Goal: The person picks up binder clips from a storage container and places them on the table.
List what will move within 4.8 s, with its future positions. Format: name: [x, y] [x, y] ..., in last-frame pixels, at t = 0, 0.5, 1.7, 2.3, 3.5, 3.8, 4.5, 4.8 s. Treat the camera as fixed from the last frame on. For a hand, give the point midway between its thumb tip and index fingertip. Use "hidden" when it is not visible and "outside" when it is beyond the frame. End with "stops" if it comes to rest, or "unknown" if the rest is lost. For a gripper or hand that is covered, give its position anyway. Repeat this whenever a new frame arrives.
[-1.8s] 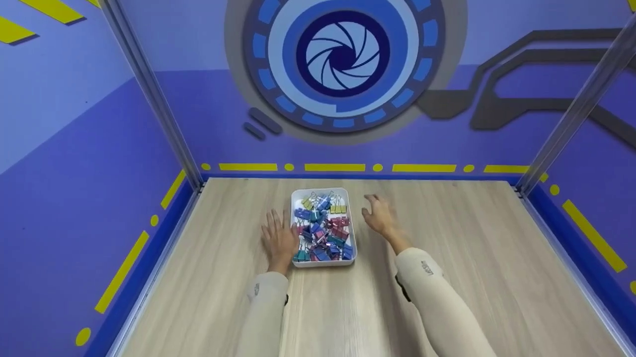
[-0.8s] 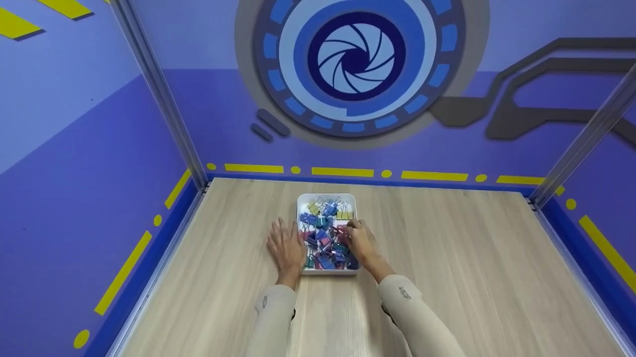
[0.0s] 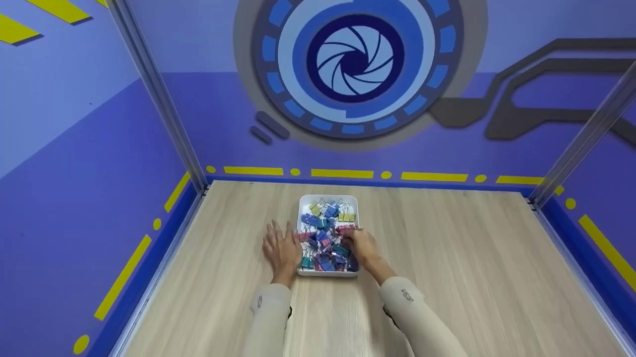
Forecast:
pink binder clip: [346, 239] [349, 218] [401, 232] [395, 235] stops
pink binder clip: [346, 230] [346, 230] [346, 230] [346, 230] [343, 228] [343, 232] [347, 225] [350, 217]
right hand: [346, 243] [351, 219] [407, 232] [407, 229] [347, 236] [350, 240] [351, 230] [358, 220]

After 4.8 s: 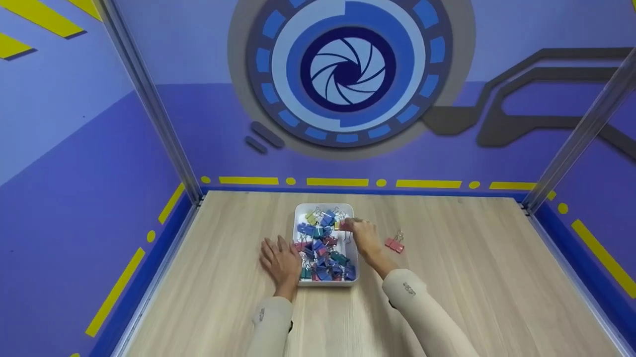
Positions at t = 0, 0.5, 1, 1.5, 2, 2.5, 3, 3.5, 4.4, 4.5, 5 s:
pink binder clip: [346, 225] [400, 226] [420, 244] [420, 241] stops
right hand: [354, 228] [406, 230] [423, 248] [406, 227] [346, 231] [335, 242] [335, 248] [343, 240] [424, 228] [436, 232] [443, 253]

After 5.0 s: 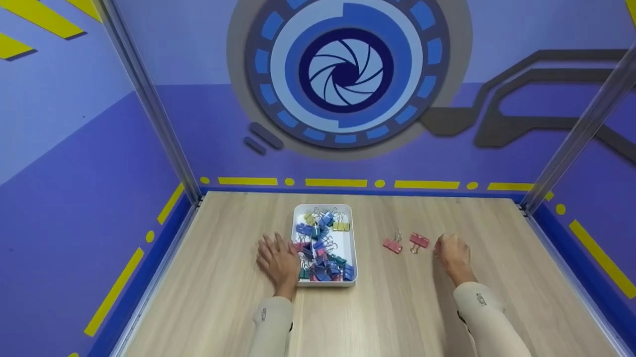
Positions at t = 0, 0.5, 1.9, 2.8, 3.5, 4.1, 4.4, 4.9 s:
blue binder clip: hidden hidden hidden hidden [321, 251] [366, 227] [417, 231] [438, 261]
right hand: [441, 253] [431, 257] [320, 266] [325, 266] [323, 258] [367, 232] [419, 235] [441, 264]

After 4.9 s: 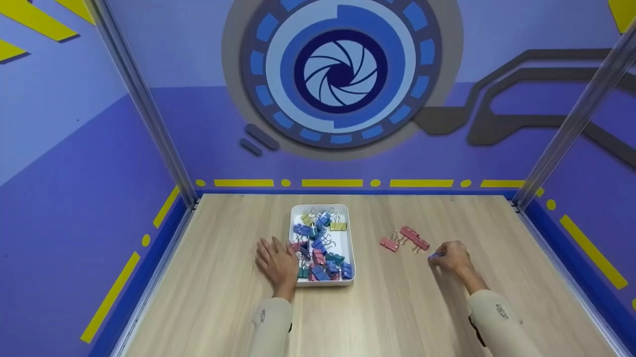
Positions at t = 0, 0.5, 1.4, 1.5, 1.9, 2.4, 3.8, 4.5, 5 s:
blue binder clip: [434, 258] [422, 249] [423, 242] stops
blue binder clip: [332, 267] [332, 267] [332, 267] [332, 267] [332, 267] [332, 263] [344, 249] [410, 244] [409, 247]
right hand: [437, 260] [425, 254] [358, 242] [344, 250] [333, 264] [334, 266] [343, 253] [412, 245] [410, 246]

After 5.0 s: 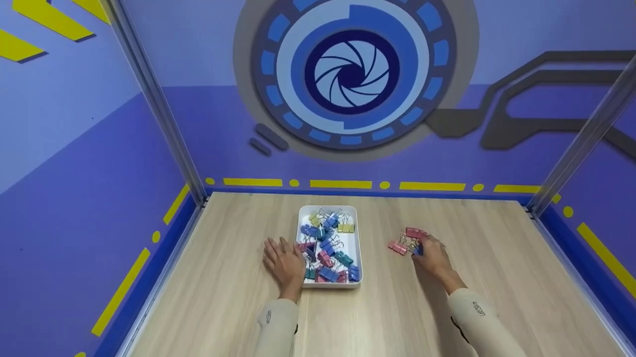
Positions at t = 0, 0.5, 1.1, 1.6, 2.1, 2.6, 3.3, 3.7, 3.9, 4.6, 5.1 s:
blue binder clip: [328, 274] [328, 274] [328, 274] [328, 274] [326, 271] [327, 269] [422, 248] [433, 263] [430, 263] stops
right hand: [419, 250] [412, 236] [341, 249] [328, 270] [328, 274] [331, 268] [426, 249] [435, 260] [434, 259] [404, 230] [344, 256]

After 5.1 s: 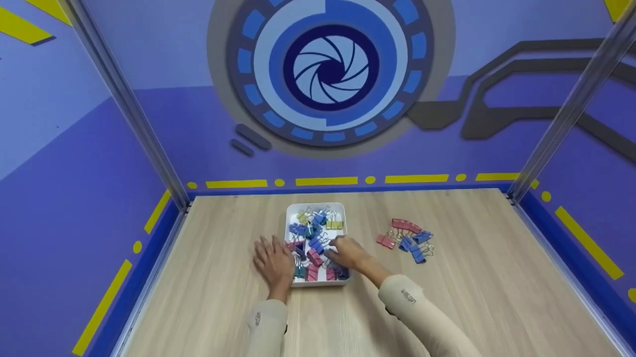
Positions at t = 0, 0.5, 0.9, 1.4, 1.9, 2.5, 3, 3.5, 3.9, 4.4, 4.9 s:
teal binder clip: [331, 255] [330, 254] [330, 255] [337, 234] [398, 222] [436, 247] [424, 248] [430, 250] stops
right hand: [333, 254] [335, 259] [337, 258] [344, 241] [404, 225] [445, 249] [432, 250] unknown

